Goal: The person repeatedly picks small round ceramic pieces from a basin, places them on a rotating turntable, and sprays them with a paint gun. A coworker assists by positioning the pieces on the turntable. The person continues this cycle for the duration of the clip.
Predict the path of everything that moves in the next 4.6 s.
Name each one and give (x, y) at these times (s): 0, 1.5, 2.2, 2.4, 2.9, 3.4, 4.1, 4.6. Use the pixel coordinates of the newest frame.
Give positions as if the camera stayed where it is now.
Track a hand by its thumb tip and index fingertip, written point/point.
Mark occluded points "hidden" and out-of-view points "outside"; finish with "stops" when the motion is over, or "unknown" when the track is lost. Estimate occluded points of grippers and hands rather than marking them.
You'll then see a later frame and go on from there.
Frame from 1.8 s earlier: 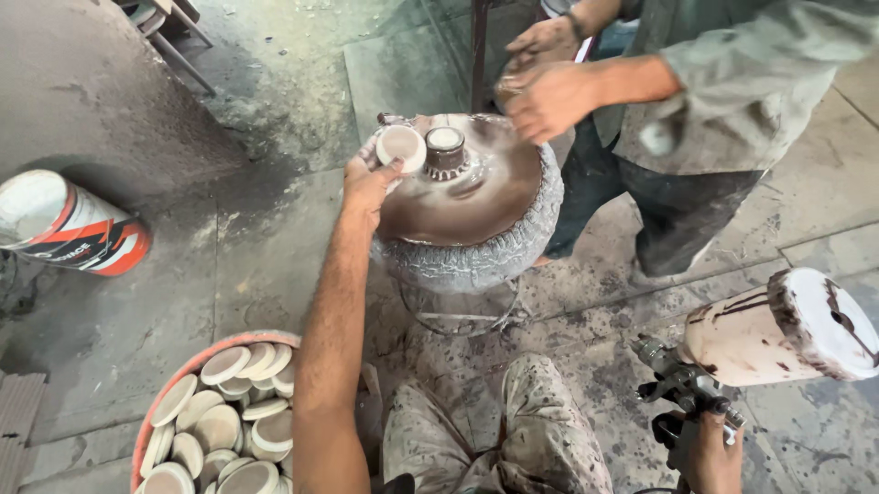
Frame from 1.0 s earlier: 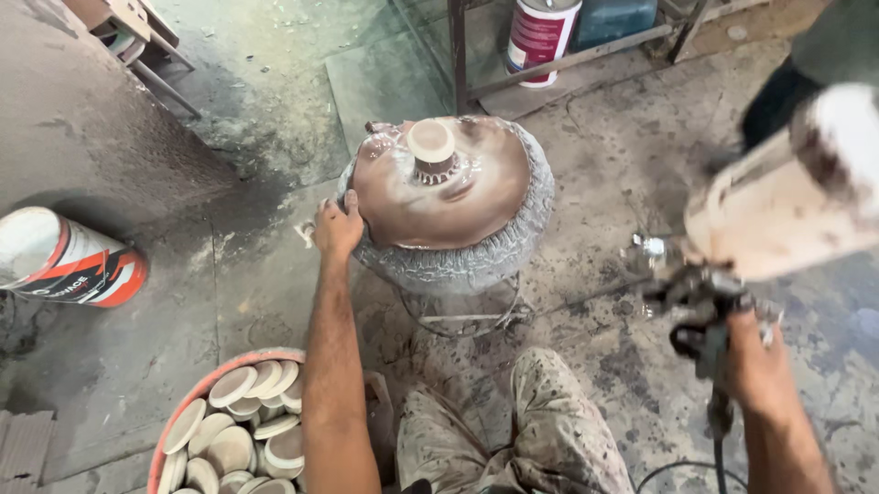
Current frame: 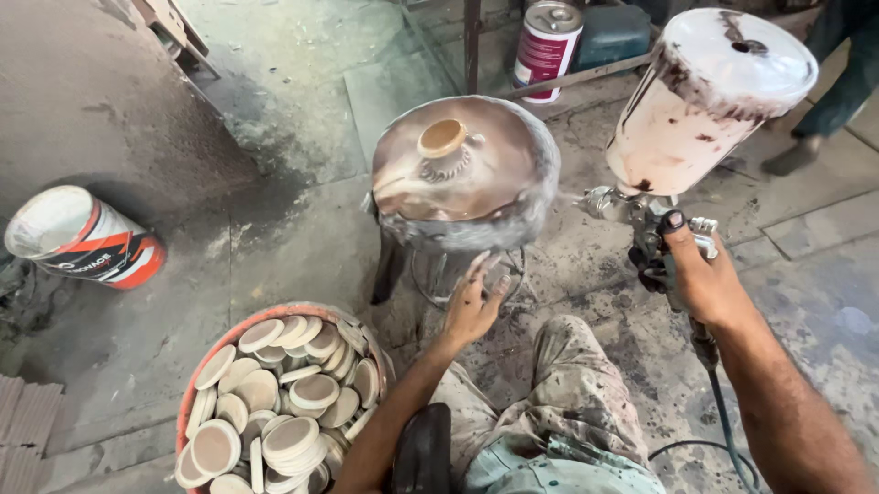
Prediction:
paint spray gun with white cup: (666, 162) (686, 135) (683, 87) (682, 136) (650, 245) (672, 275) (682, 277) (698, 277)
small round ceramic disc: hidden hidden hidden hidden hidden (240, 307) (270, 225) (353, 171)
left hand: (506, 281)/(495, 254) (484, 278)/(480, 235) (504, 286)/(492, 235) (469, 307)/(457, 268) (273, 337)/(254, 318) (242, 308)/(234, 308) (238, 229)/(266, 214) (335, 181)/(322, 168)
right hand: (672, 221)/(663, 244) (694, 201)/(680, 232) (692, 145)/(664, 162) (687, 175)/(666, 190) (664, 276)/(655, 297) (676, 321)/(664, 338) (688, 327)/(681, 343) (704, 329)/(685, 351)

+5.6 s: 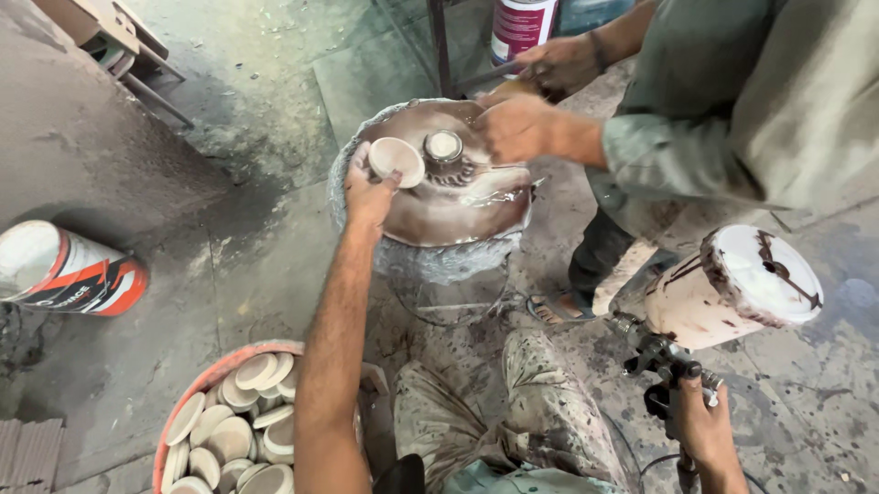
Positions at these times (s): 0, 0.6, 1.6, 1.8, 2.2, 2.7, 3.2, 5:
paint spray gun with white cup: (687, 316) (706, 284) (641, 162) (617, 157) (618, 169) (614, 244) (634, 210) (684, 303)
paint-coated round turntable: (433, 192) (435, 190) (417, 187) (411, 193) (414, 194) (422, 204) (429, 205) (422, 209)
left hand: (398, 174)/(369, 145) (417, 161)/(378, 140) (433, 291)/(416, 266) (414, 281)/(392, 248) (408, 298)/(386, 255) (505, 272)/(521, 249) (543, 243)/(539, 228) (252, 362)/(228, 372)
right hand: (690, 373)/(686, 386) (716, 340)/(685, 351) (647, 224)/(618, 243) (629, 226)/(600, 231) (635, 234)/(608, 251) (621, 305)/(603, 309) (640, 267)/(624, 275) (725, 320)/(711, 328)

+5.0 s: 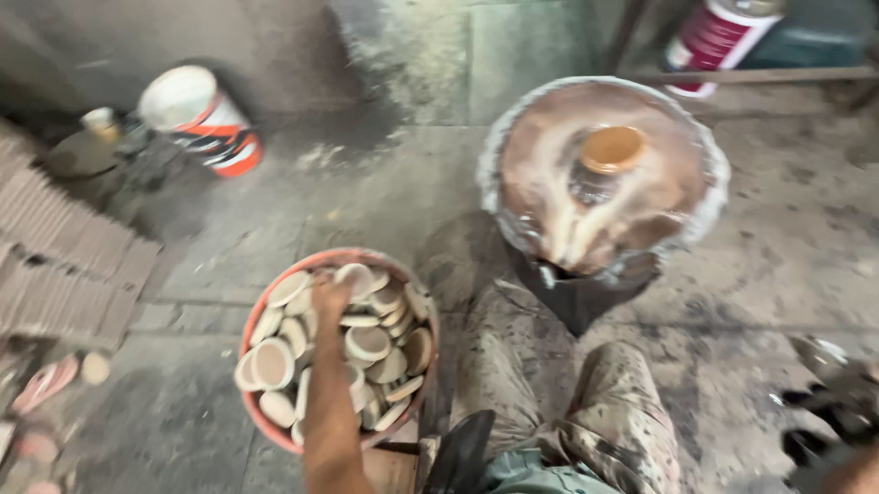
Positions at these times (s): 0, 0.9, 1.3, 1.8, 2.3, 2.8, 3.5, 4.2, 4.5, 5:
paint spray gun with white cup: (838, 398) (819, 422) (827, 410) (833, 409) (833, 411) (870, 405) outside outside outside (858, 229)
paint-coated round turntable: (602, 181) (602, 181) (602, 181) (602, 181) (602, 181) (602, 181) (613, 186) (615, 174) (604, 175) (587, 171)
small round ceramic disc: (353, 281) (500, 151) (508, 157) (508, 159) (563, 163) (590, 130) stops
left hand: (360, 266)/(335, 266) (475, 168)/(458, 146) (491, 168)/(475, 147) (490, 175)/(468, 154) (540, 174)/(524, 152) (551, 147)/(532, 143) (538, 249)/(504, 236) (547, 252)/(539, 211) (528, 241)/(513, 197) (543, 284)/(558, 250)
right hand: outside/(859, 437) (789, 481)/(770, 485) (803, 470)/(776, 471) (812, 472)/(786, 466) (811, 471)/(768, 474) (847, 470)/(802, 465) outside/(827, 407) outside/(843, 361) outside/(872, 337) (849, 303)/(817, 313)

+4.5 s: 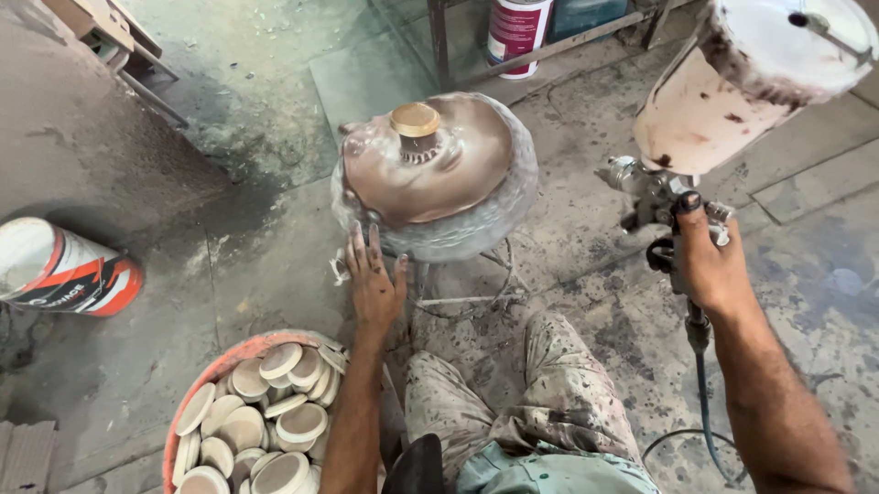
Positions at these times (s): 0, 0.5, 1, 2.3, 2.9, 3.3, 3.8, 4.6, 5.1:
paint spray gun with white cup: (683, 137) (620, 147) (625, 106) (674, 288) (661, 287) (661, 302) (663, 305) (658, 310) (661, 300)
small round ceramic disc: hidden hidden hidden (285, 353) (278, 349) (207, 278) (264, 161) (271, 159) (282, 157)
left hand: (404, 258)/(373, 225) (445, 289)/(442, 253) (499, 291)/(488, 245) (302, 338)/(246, 345) (291, 335)/(264, 345) (186, 278)/(192, 274) (260, 190)/(244, 175) (265, 182)/(259, 167) (283, 176)/(271, 163)
right hand: (688, 197)/(676, 224) (638, 206)/(630, 222) (644, 169)/(626, 188) (654, 349)/(658, 341) (637, 348)/(644, 347) (635, 360)/(641, 373) (634, 363)/(636, 369) (632, 371)/(635, 378) (636, 365)/(644, 368)

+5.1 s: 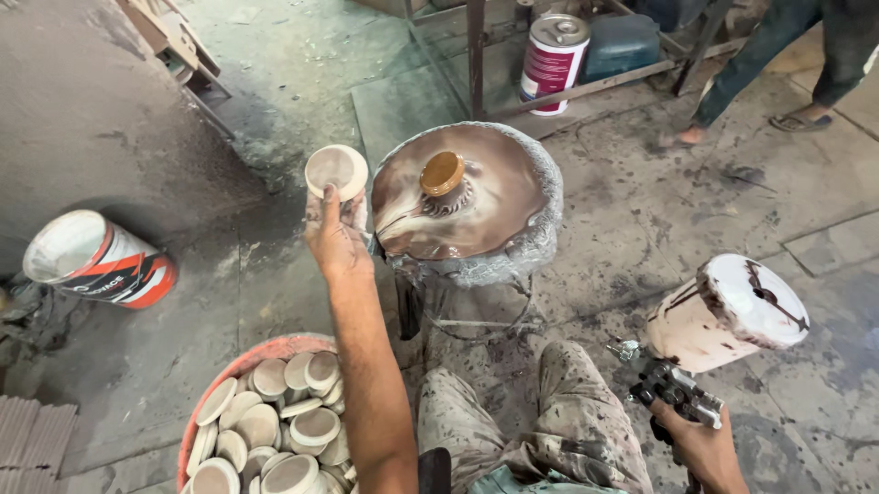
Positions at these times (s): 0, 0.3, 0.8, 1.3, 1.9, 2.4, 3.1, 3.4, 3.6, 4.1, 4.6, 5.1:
paint spray gun with white cup: (683, 340) (682, 338) (682, 340) (685, 339) (689, 341) (702, 335) (720, 204) (710, 198) (712, 238) (754, 262) (766, 225) (700, 153)
small round ceramic disc: (336, 173) (335, 175) (336, 174) (339, 180) (370, 202) (430, 183) (456, 142) stops
left hand: (330, 190)/(321, 177) (335, 191)/(317, 180) (339, 192)/(314, 183) (334, 195)/(316, 184) (365, 212)/(341, 200) (424, 184)/(405, 174) (505, 333)/(492, 305) (541, 334)/(530, 305) (578, 325)/(563, 303) (442, 286)/(409, 252) (533, 334)/(519, 277) (458, 298)/(444, 254)
right hand: (654, 403)/(661, 407) (655, 402)/(662, 402) (657, 405)/(662, 404) (661, 402)/(668, 409) (662, 400)/(665, 406) (673, 392)/(677, 401) (745, 270)/(719, 298) (729, 253)/(710, 266) (730, 294)/(698, 309) (768, 317)/(727, 318) (767, 284)/(729, 290) (707, 216)/(681, 244)

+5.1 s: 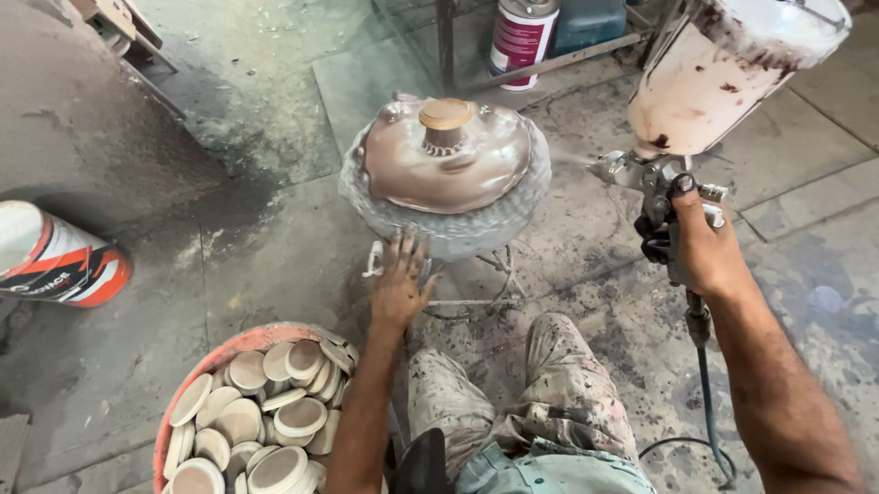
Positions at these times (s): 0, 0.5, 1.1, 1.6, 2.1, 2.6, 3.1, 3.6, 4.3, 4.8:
paint spray gun with white cup: (677, 123) (644, 77) (643, 153) (645, 260) (625, 307) (582, 331) (611, 326) (612, 343) (626, 336) (630, 342)
small round ceramic disc: hidden hidden hidden hidden (293, 353) (436, 351) (451, 362) (483, 353) (454, 318) (387, 257)
left hand: (439, 277)/(424, 233) (487, 285)/(475, 241) (451, 329)/(436, 292) (317, 335)/(295, 330) (327, 354)/(298, 358) (458, 371)/(421, 328) (462, 360)/(445, 334) (488, 345)/(479, 325) (457, 329)/(420, 296) (388, 269)/(369, 260)
right hand: (684, 185)/(659, 213) (663, 134)/(637, 162) (651, 162)/(633, 174) (667, 298)/(658, 301) (642, 342)/(633, 346) (601, 363)/(595, 370) (628, 354)/(622, 357) (631, 370)/(620, 365) (648, 387)/(646, 392) (653, 390)/(651, 396)

